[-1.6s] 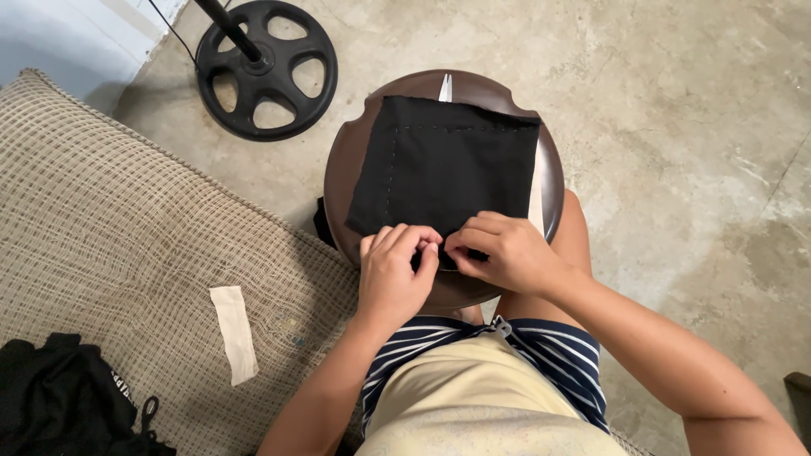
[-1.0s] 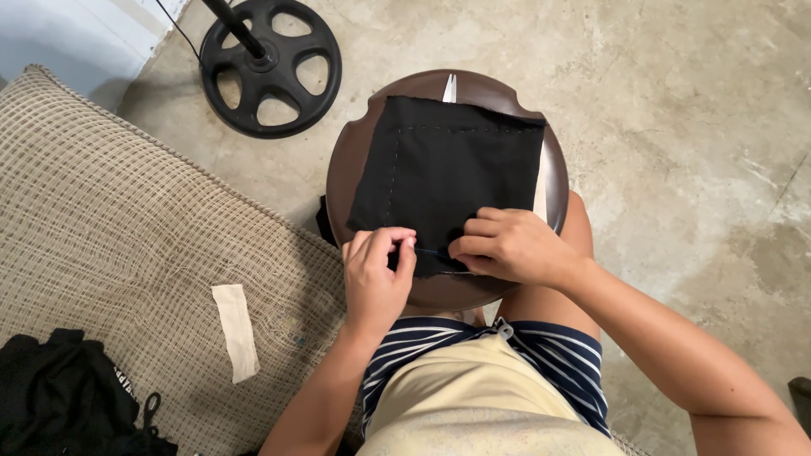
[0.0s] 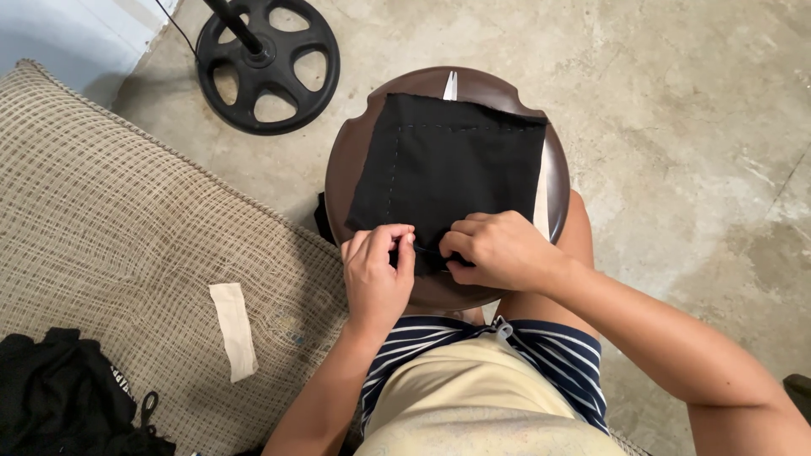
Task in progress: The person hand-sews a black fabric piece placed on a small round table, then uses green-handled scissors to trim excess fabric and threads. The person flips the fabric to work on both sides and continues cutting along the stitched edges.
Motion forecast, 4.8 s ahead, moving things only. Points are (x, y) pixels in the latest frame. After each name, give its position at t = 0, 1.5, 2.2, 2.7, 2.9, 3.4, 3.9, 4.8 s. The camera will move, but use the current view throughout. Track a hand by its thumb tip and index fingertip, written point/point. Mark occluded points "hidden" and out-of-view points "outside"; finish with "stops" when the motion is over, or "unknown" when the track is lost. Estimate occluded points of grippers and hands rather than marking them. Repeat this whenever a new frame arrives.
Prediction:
black and cream stitched fabric piece: (450, 177) (451, 180) (450, 180) (445, 180) (446, 180) (450, 180) (451, 204) (455, 210)
green-handled scissors: (451, 87) (451, 87) (451, 87) (451, 87) (451, 87) (451, 87) (442, 92) (428, 100)
sewing needle with thread: (416, 242) (405, 233) (401, 237) (390, 244) (363, 236) (337, 221) hidden hidden
left hand: (412, 236)/(410, 232) (402, 233)/(402, 228) (394, 231)/(391, 228) (382, 237)/(379, 236) (348, 230)/(348, 225) (326, 217)/(322, 202) (414, 200)/(382, 143) (408, 189)/(358, 137)
right hand: (455, 266)/(452, 253) (476, 272)/(465, 263) (464, 277)/(443, 264) (460, 292)/(445, 270) (460, 298)/(445, 270) (472, 213)/(451, 205) (433, 104)/(459, 104) (424, 73)/(423, 84)

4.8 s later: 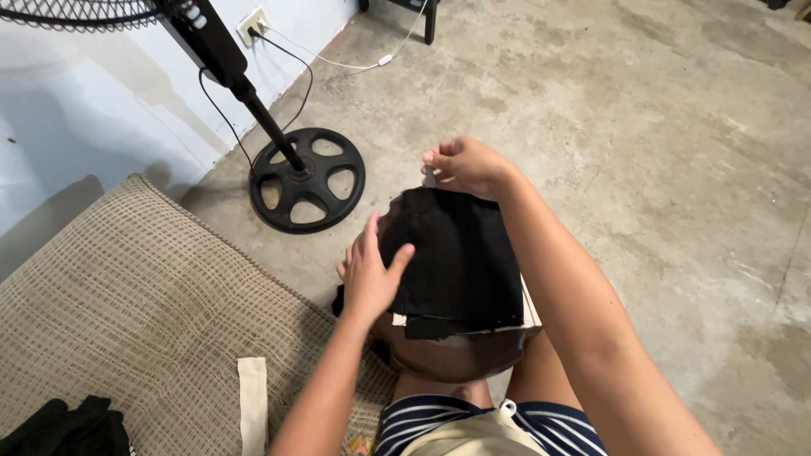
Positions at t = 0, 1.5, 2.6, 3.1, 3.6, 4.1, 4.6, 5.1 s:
black and cream stitched fabric piece: (454, 262) (439, 226) (441, 234) (443, 235) (443, 235) (428, 222) stops
green-handled scissors: (430, 177) (458, 267) (493, 355) (486, 352) (483, 344) (368, 345) outside outside
sewing needle with thread: hidden hidden hidden hidden hidden (281, 334) outside outside
left hand: (414, 248)/(374, 205) (459, 265)/(467, 264) (423, 299)/(421, 296) (424, 304)/(424, 301) (422, 304)/(421, 300) (267, 340)/(272, 336) outside outside
right hand: (427, 159)/(427, 167) (465, 318)/(450, 320) (521, 372)/(522, 407) (509, 367)/(515, 406) (504, 366)/(519, 403) (393, 364)/(416, 382) outside outside

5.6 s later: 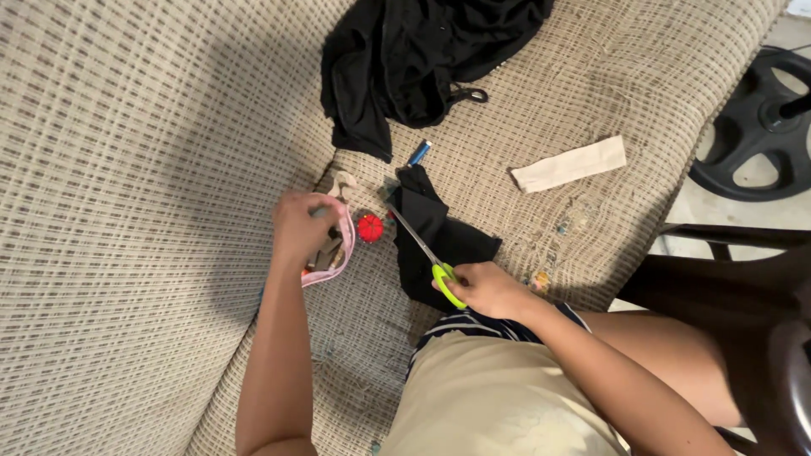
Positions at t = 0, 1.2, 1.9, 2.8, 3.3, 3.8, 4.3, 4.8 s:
green-handled scissors: (433, 260) outside outside outside outside (612, 222) (561, 233) outside
round brown plastic stool: (754, 336) outside outside (800, 384) outside stops
left hand: (341, 212)/(339, 207) (796, 298)/(775, 235) outside outside/(809, 255) outside (624, 230)/(612, 241) (576, 233)/(562, 242) outside
right hand: (442, 284)/(450, 287) outside outside outside outside (719, 323)/(733, 306) (656, 306)/(652, 295) (788, 438)/(786, 418)

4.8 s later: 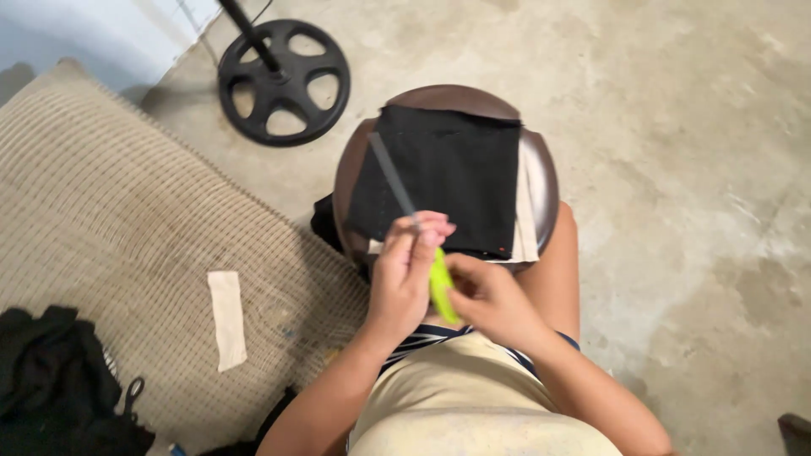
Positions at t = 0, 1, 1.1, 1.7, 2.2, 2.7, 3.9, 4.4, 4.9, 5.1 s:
black and cream stitched fabric piece: (444, 184) (443, 176) (444, 176) (462, 174) (455, 174) (455, 172) (455, 168) (456, 169) (460, 174) (460, 174)
green-handled scissors: (418, 231) (536, 178) (540, 179) (593, 205) (556, 185) (574, 189) (521, 186) (514, 185) (586, 207) (593, 213)
red-headed straight pin: (499, 248) (499, 248) (499, 248) (499, 248) hidden hidden (501, 241) (434, 201) (466, 227) (503, 241)
left hand: (426, 233)/(440, 225) (498, 250)/(499, 240) (499, 248)/(500, 240) (451, 259)/(449, 229) (506, 250)/(502, 234) (496, 240)/(494, 232) (501, 242)/(502, 233) (423, 194)/(426, 190) (460, 218)/(465, 209) (501, 233)/(510, 224)
right hand: (438, 292)/(429, 278) (509, 221)/(550, 212) (512, 222)/(553, 213) (552, 239)/(558, 241) (525, 229)/(539, 223) (531, 231)/(545, 223) (506, 232)/(525, 229) (494, 234)/(528, 219) (555, 245)/(577, 243) (553, 246)/(566, 250)

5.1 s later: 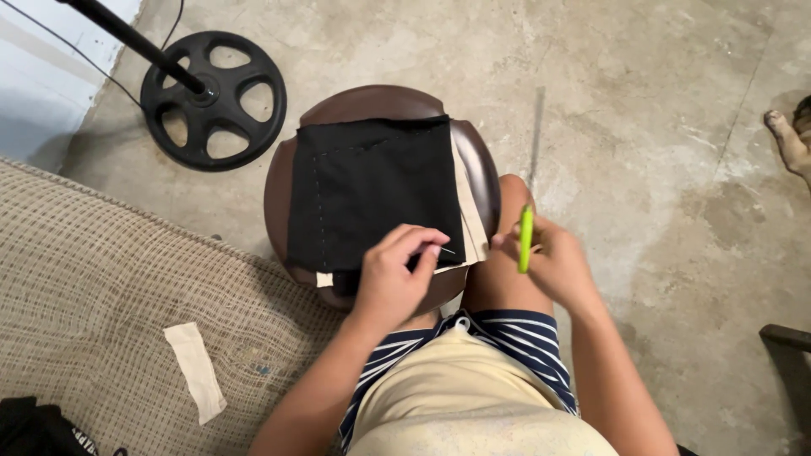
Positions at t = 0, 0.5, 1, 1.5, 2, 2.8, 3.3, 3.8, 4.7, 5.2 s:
black and cream stitched fabric piece: (376, 198) (382, 198) (378, 197) (382, 196) (382, 195) (383, 197) (382, 196) (381, 198) (385, 192) (360, 215)
green-handled scissors: (531, 200) (517, 212) (505, 214) (503, 215) (506, 212) (520, 219) (515, 218) (505, 217) (526, 211) (507, 188)
red-headed straight pin: (445, 248) (464, 276) hidden hidden hidden hidden hidden hidden (419, 234) hidden
left hand: (434, 247)/(441, 237) (453, 273)/(456, 268) (446, 262)/(448, 253) (447, 266)/(447, 259) (442, 269)/(445, 263) (438, 265)/(447, 252) (439, 268)/(448, 254) (445, 274)/(452, 258) (411, 242)/(412, 237) (197, 321)/(192, 320)
right hand: (497, 242)/(513, 241) (477, 254)/(492, 247) (472, 264)/(489, 253) (467, 263)/(486, 253) (467, 262)/(485, 255) (476, 259)/(492, 258) (472, 262)/(488, 257) (468, 262)/(481, 256) (483, 254)/(500, 250) (484, 227)/(488, 227)

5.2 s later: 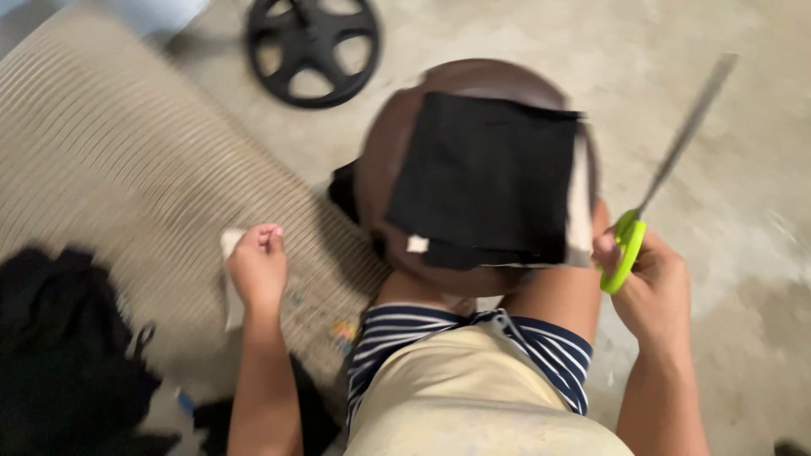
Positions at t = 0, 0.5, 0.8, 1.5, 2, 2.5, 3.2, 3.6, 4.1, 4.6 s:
black and cream stitched fabric piece: (492, 180) (492, 180) (492, 180) (492, 180) (492, 180) (510, 201) (532, 156) (527, 182) (509, 204) (493, 194)
green-handled scissors: (640, 210) (374, 288) (382, 281) (377, 288) (395, 287) (658, 202) (707, 89) (707, 154) (605, 245) (652, 56)
left hand: (278, 230)/(274, 227) (246, 273)/(246, 270) (255, 272)/(253, 269) (260, 272)/(244, 266) (250, 261)/(242, 249) (474, 187)/(479, 141) (523, 105)/(535, 78) (484, 251)/(519, 225) (484, 173)/(481, 105) (428, 226)/(400, 229)
right hand: (600, 240)/(599, 242) (378, 314)/(402, 325) (388, 311)/(400, 320) (381, 315)/(406, 325) (405, 322)/(419, 328) (604, 226)/(618, 224) (610, 145)/(642, 128) (623, 203)/(649, 188) (558, 273)/(569, 276) (595, 91)/(605, 100)

